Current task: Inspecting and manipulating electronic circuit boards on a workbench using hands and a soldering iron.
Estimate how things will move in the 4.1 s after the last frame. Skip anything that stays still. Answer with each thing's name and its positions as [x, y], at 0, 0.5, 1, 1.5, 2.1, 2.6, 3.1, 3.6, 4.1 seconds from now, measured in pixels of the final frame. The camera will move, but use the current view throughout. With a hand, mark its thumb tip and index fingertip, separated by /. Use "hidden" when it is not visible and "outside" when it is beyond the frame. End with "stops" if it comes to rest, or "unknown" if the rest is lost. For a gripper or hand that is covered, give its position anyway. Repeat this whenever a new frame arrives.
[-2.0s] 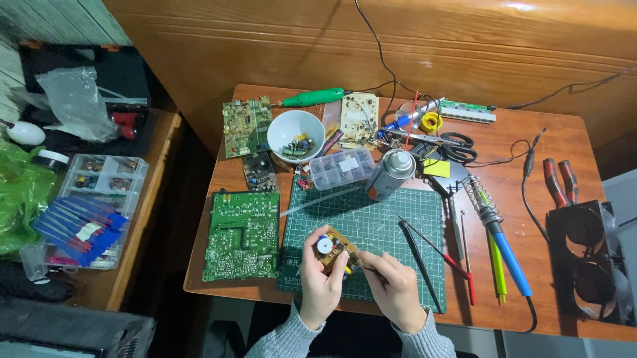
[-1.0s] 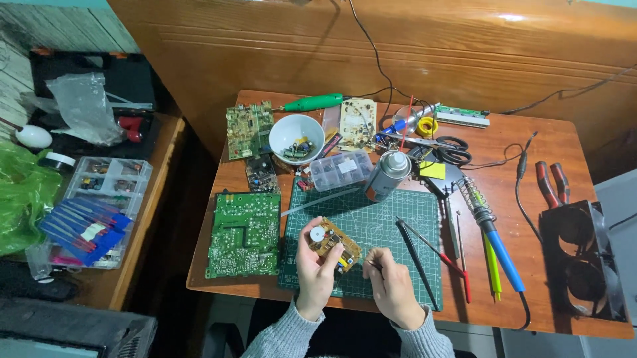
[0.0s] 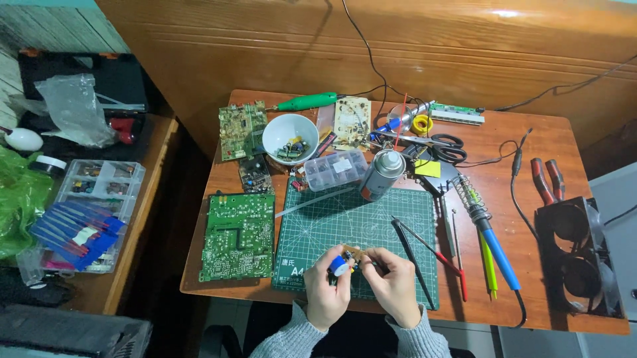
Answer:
small brown circuit board with a blue capacitor: [346, 264] [348, 265] [327, 248] [327, 247] [320, 244] [320, 245] [328, 247] [330, 251] [337, 258]
black tweezers: [379, 266] [374, 266] [369, 265] [365, 273] [376, 269] hidden hidden hidden [432, 223]
left hand: [351, 264]/[340, 247] [350, 264]/[342, 249] [333, 248]/[310, 226] [331, 247]/[299, 223] [323, 241]/[296, 218] [323, 244]/[297, 222] [331, 247]/[307, 222] [336, 251]/[313, 223] [339, 253]/[319, 224]
right hand: [363, 259]/[360, 262] [366, 262]/[368, 272] [361, 270]/[363, 279] [357, 279]/[358, 287] [362, 262]/[359, 269] [361, 272]/[361, 278] [367, 262]/[365, 269] [368, 248]/[366, 259] [421, 211]/[413, 199]

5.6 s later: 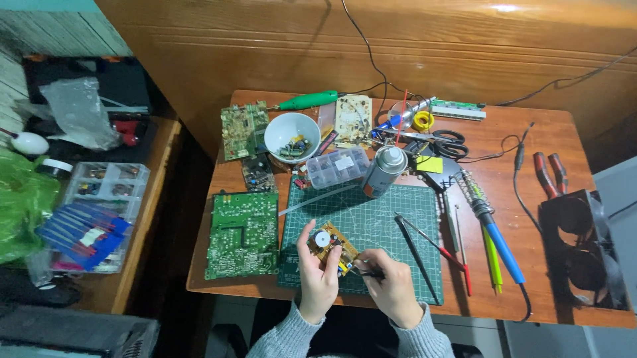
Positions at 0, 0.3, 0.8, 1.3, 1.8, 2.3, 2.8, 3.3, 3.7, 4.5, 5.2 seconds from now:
small brown circuit board with a blue capacitor: [334, 249] [334, 249] [343, 256] [338, 252] [338, 251] [348, 262] [347, 258] [350, 263] [350, 263] [359, 280] [366, 272]
black tweezers: [371, 273] [377, 271] [389, 263] [389, 263] [388, 264] [391, 264] [390, 265] [388, 266] [388, 267] hidden hidden
left hand: [336, 248]/[315, 222] [336, 248]/[315, 222] [345, 258]/[325, 231] [339, 250]/[317, 222] [338, 247]/[319, 220] [352, 264]/[333, 244] [349, 259]/[331, 232] [335, 260]/[322, 224] [341, 257]/[326, 221] [354, 269]/[344, 223] [360, 263]/[345, 230]
right hand: [361, 266]/[361, 259] [363, 261]/[361, 254] [369, 259]/[366, 267] [373, 259]/[363, 260] [372, 259]/[365, 264] [369, 260]/[373, 265] [373, 265]/[373, 267] [372, 262]/[372, 273] [371, 260]/[375, 274] [367, 264]/[359, 246] [373, 258]/[371, 244]

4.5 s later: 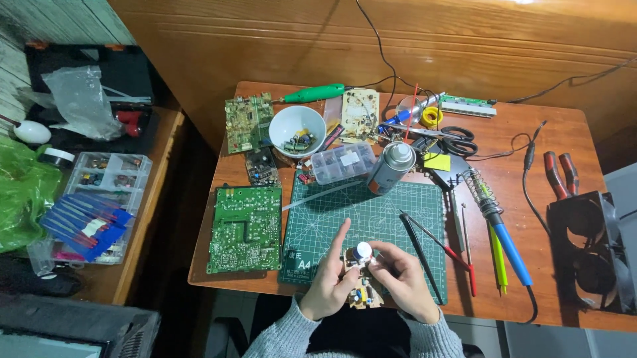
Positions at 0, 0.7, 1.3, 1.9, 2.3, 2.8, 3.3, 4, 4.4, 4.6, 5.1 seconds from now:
small brown circuit board with a blue capacitor: [362, 278] [369, 270] [371, 269] [370, 272] [372, 274] [371, 274] [372, 270] [368, 263] [368, 264] [370, 265] [366, 270]
left hand: [358, 268]/[349, 221] [364, 261]/[349, 227] [368, 254]/[365, 250] [369, 257]/[368, 256] [367, 258]/[368, 257] [365, 255]/[360, 245] [354, 245]/[359, 240] [369, 256]/[358, 250] [366, 250]/[362, 251] [362, 251]/[359, 251] [356, 248]/[356, 251]
right hand: [371, 262]/[362, 244] [377, 257]/[375, 242] [382, 251]/[377, 242] [385, 252]/[387, 246] [386, 252]/[390, 247] [386, 254]/[392, 247] [388, 252]/[393, 245] [387, 250]/[388, 246] stops

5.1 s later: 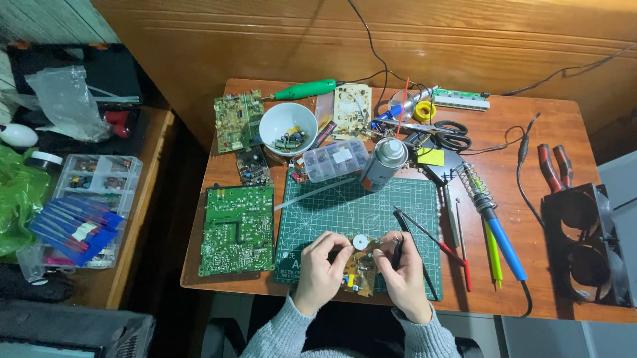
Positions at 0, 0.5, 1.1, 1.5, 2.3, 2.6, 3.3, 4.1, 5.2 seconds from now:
small brown circuit board with a blue capacitor: [360, 267] [363, 270] [366, 274] [368, 275] [372, 273] [384, 261] [379, 262] [377, 269] [379, 277]
black tweezers: [397, 255] [397, 254] [395, 252] [394, 253] [403, 250] [419, 245] [415, 246] [410, 248] [409, 251]
left hand: [350, 246]/[350, 249] [350, 247]/[350, 249] [351, 249]/[351, 236] [353, 251]/[353, 237] [340, 240]/[347, 236] [325, 234]/[333, 226] [340, 240]/[337, 246] [354, 248]/[363, 236] [368, 266]/[367, 253]
right hand: [378, 251]/[382, 244] [379, 253]/[386, 240] [380, 254]/[384, 241] [381, 255]/[383, 241] [389, 253]/[391, 239] [405, 243]/[410, 236] [400, 243]/[403, 236] [395, 247]/[396, 238] [392, 250]/[395, 238]

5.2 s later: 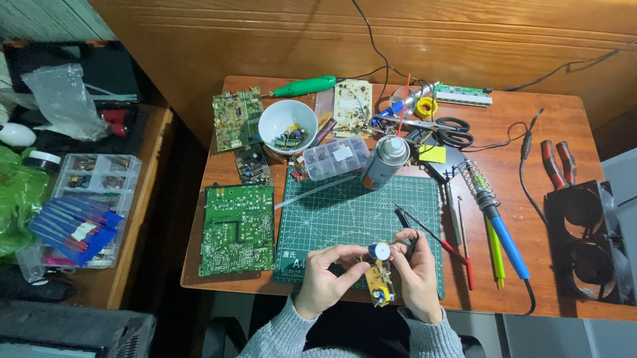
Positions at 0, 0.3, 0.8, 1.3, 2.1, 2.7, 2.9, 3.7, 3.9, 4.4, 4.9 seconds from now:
small brown circuit board with a blue capacitor: [380, 276] [378, 275] [373, 270] [374, 271] [388, 275] [386, 274] [385, 272] [372, 264] [366, 259] [364, 265] [364, 266]
left hand: [369, 265]/[369, 253] [366, 259]/[365, 248] [370, 261]/[362, 249] [365, 257]/[362, 255] [368, 274]/[374, 245] [369, 269]/[369, 244] [369, 268]/[368, 244] [356, 257]/[365, 233] [356, 258]/[362, 230] stops
right hand: [393, 249]/[396, 237] [393, 248]/[397, 237] [392, 248]/[394, 239] [392, 249]/[397, 241] [399, 247]/[406, 240] [393, 249]/[392, 242] [393, 249]/[390, 247] [390, 253]/[383, 250] stops

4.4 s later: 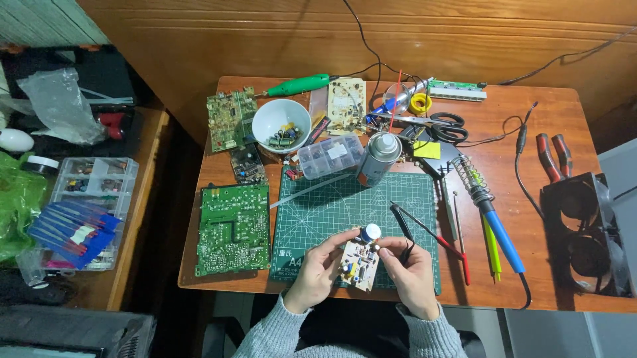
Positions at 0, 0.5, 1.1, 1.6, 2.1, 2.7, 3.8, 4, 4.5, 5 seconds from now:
small brown circuit board with a blue capacitor: [359, 262] [359, 262] [364, 266] [364, 268] [365, 271] [364, 271] [368, 276] [371, 276] [371, 271] [366, 274]
left hand: [353, 257]/[358, 231] [350, 259]/[357, 231] [345, 252]/[357, 237] [364, 268]/[357, 244] [365, 269]/[358, 248] [358, 257]/[356, 249] [351, 249]/[351, 251] [353, 254]/[354, 254] [358, 262]/[365, 259] [352, 270]/[364, 231]
right hand: [381, 250]/[375, 245] [382, 251]/[376, 247] [382, 252]/[379, 244] [380, 253]/[379, 244] [380, 254]/[379, 244] [379, 253]/[382, 238] [381, 255]/[378, 234] [383, 253]/[384, 236] [385, 249]/[386, 237] [378, 251]/[381, 236]

